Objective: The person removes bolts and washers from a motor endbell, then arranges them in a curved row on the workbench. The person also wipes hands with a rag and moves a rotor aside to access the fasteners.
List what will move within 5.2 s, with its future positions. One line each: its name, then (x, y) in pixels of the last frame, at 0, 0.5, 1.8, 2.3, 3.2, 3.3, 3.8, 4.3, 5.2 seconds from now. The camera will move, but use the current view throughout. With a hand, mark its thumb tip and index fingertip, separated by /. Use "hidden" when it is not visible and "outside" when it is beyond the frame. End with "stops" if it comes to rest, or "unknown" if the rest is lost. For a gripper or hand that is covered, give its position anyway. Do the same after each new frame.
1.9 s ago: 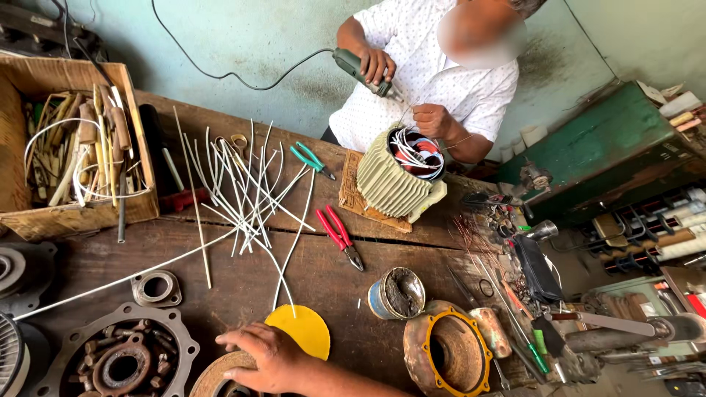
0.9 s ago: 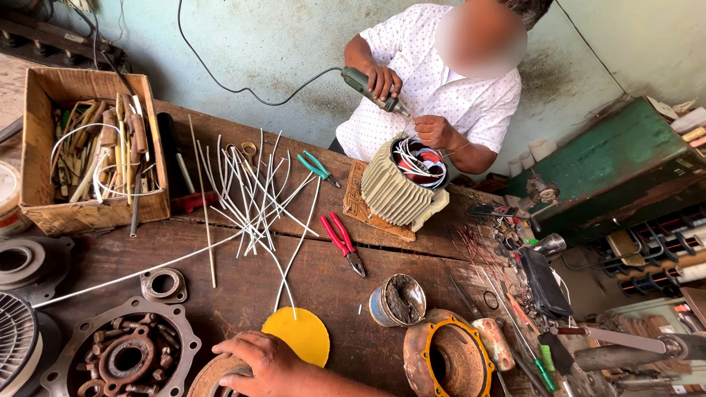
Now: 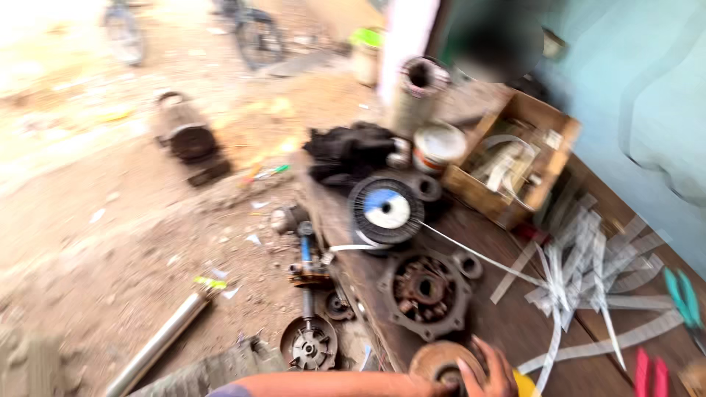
rusty round impeller: (446, 373) (440, 372) (469, 352) (472, 359) (467, 364) (471, 366) (477, 368) (484, 355) (491, 341)
left hand: outside outside/(426, 378) (468, 393)/(447, 344) (451, 369)/(470, 352) outside/(468, 372) outside/(468, 372) (438, 389)/(419, 383) (447, 388)/(431, 386) (405, 341)/(394, 332)
right hand: (457, 351)/(472, 326) (455, 342)/(470, 318) (478, 321)/(502, 303) (468, 342)/(493, 329) (479, 362)/(506, 347) (484, 360)/(512, 346) (500, 362)/(526, 346) (512, 326)/(542, 302) (460, 353)/(518, 317)

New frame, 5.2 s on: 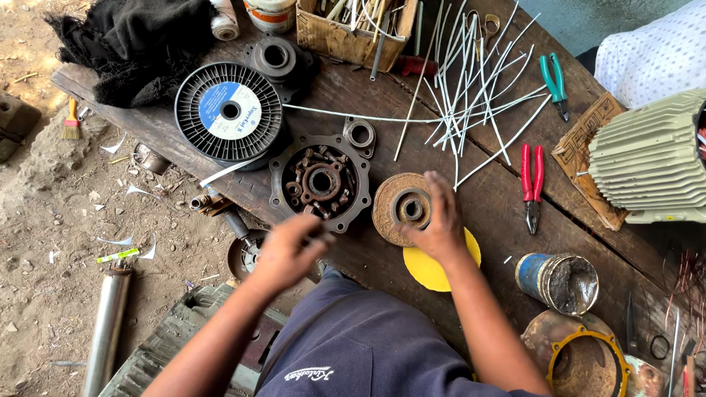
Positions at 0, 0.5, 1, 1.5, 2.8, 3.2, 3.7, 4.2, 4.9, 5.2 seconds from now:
rusty round impeller: (407, 208) (407, 204) (417, 183) (417, 186) (423, 183) stops
gray metal endbell: (320, 183) (319, 184) (317, 184) (318, 185) (345, 202) (342, 204) (337, 192) stops
oval metal flange: (360, 135) (360, 135) (360, 135) (360, 135) (377, 135) (404, 150) (371, 172) (341, 192) stops
left hand: (333, 241)/(320, 236) (311, 214)/(265, 163) (317, 219)/(261, 168) (325, 210)/(260, 151) (318, 236)/(308, 162) (313, 234)/(304, 160) (369, 216)/(364, 142) (329, 218)/(340, 166) (317, 207)/(321, 179) (315, 207)/(320, 179)
right hand: (387, 222)/(426, 167) (379, 221)/(402, 167) (393, 198)/(422, 149) (394, 184)/(421, 135) (366, 147)/(374, 96) (414, 164)/(428, 104) (393, 202)/(420, 136) (370, 203)/(391, 154) (362, 198)/(367, 153) (359, 195)/(359, 151)

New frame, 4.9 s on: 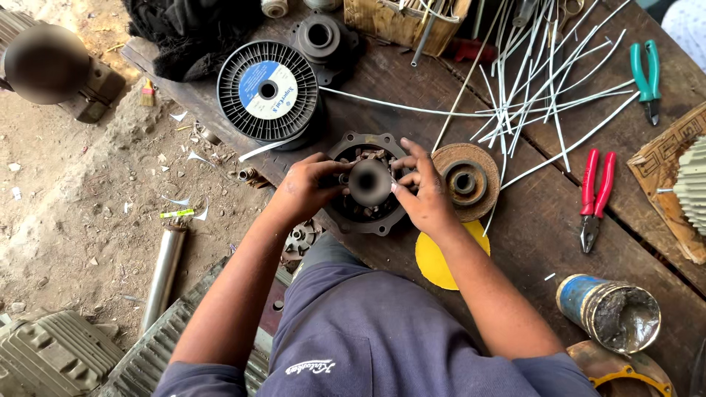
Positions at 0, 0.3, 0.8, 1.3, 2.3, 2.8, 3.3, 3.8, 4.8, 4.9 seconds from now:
yellow round disc: (450, 255) (450, 255) (450, 255) (450, 255) (450, 255) (453, 250) (521, 253) stops
rusty nut: hidden hidden hidden hidden (329, 196) (385, 245) (410, 253) hidden hidden hidden
rusty bolt: hidden hidden hidden hidden (419, 174) (409, 242) (473, 263) (446, 263) stops
rusty bolt: hidden hidden hidden hidden hidden hidden hidden hidden (325, 212) (339, 224)
left hand: (347, 193)/(354, 165) (345, 192)/(353, 164) (347, 195)/(354, 166) (345, 200)/(359, 175) (331, 201)/(330, 192) (385, 246)/(385, 236) (405, 255)/(411, 242) (399, 262)/(416, 239) (327, 212)/(326, 208) (341, 233)/(339, 222)
right hand: (394, 189)/(404, 143) (391, 185)/(397, 140) (395, 185)/(403, 141) (404, 203)/(412, 161) (428, 178)/(439, 135) (411, 238)/(420, 202) (470, 254)/(485, 224) (446, 251)/(453, 224) (370, 206)/(377, 201) (377, 206)/(387, 201)

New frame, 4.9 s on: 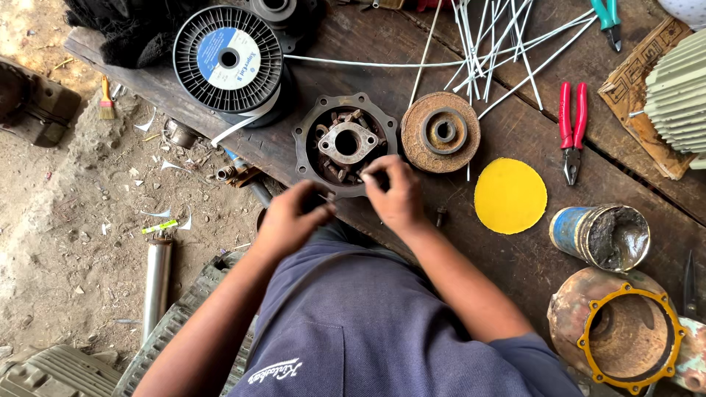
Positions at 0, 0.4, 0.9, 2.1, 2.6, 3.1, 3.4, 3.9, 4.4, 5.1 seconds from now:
rusty bolt: (368, 179) hidden hidden (436, 229) stops
rusty bolt: (328, 200) (434, 203) (458, 225) (286, 200) (195, 238) (223, 223) (219, 230) (230, 246) (242, 251) (236, 225)
left hand: (331, 207)/(328, 198) (408, 228)/(420, 213) (438, 228)/(443, 214) (289, 211)/(285, 204) (194, 249)/(189, 242) (218, 240)/(211, 234) (213, 247)/(210, 242) (228, 251)/(223, 244) (232, 256)/(229, 246) (221, 229)/(225, 218)
right hand: (364, 175)/(373, 167) (461, 205)/(473, 186) (487, 226)/(495, 211) (332, 223)/(336, 190) (255, 210)/(228, 194) (256, 214)/(231, 199) (241, 234)/(196, 198) (244, 245)/(198, 218) (249, 245)/(217, 219) (257, 212)/(223, 177)

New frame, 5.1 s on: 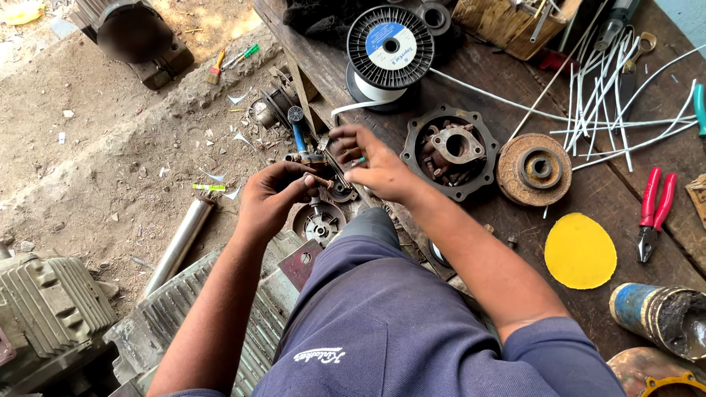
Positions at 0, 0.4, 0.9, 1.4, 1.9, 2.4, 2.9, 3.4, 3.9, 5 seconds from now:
oval metal flange: (457, 146) (457, 146) (457, 146) (457, 146) (457, 146) (457, 146) (457, 144) (493, 82) (489, 76) (478, 79)
rusty bolt: (320, 182) (354, 181) (428, 154) (444, 212) (524, 280) (508, 247) (492, 213) (474, 178) (510, 224) (493, 251)
left hand: (307, 180)/(312, 173) (348, 175)/(352, 172) (418, 152)/(427, 146) (426, 204)/(430, 201) (414, 195)/(409, 194) (390, 171)/(386, 166) (430, 184)/(459, 134) (472, 102)/(489, 82) (480, 126)/(494, 94) (440, 239)/(443, 233)
right hand: (345, 176)/(332, 135) (361, 185)/(355, 146) (431, 166)/(434, 148) (444, 222)/(464, 199) (515, 281)/(531, 258) (479, 214)/(503, 187) (464, 182)/(478, 141) (480, 187)/(503, 165) (523, 234)/(547, 209) (495, 255)/(514, 237)

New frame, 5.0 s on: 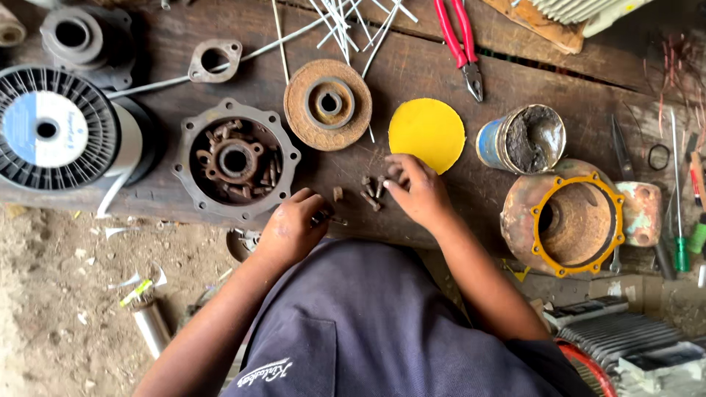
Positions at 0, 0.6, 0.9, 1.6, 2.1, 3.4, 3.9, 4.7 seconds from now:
rusty bolt: (367, 185) (367, 185) (367, 185) (367, 185) (369, 174) (365, 199) stops
rusty bolt: (371, 201) (385, 216) (372, 215) stops
rusty bolt: (381, 185) (377, 184) (377, 184) hidden hidden (373, 200) hidden hidden
rusty bolt: (321, 218) hidden hidden hidden (347, 213) (347, 213) (347, 213) (367, 222)
left hand: (329, 222)/(327, 214) (358, 219)/(357, 202) (362, 223)/(354, 212) (368, 220)/(358, 203) (335, 235)/(323, 219) (335, 221)/(330, 212) (339, 222)/(332, 207) (360, 229)/(354, 218)
right hand: (385, 185)/(387, 158) (379, 215)/(380, 191) (386, 203)/(391, 176) (376, 202)/(378, 170) (367, 182)/(363, 156) (379, 208)/(383, 180) (361, 226)/(362, 200) (371, 233)/(377, 193)

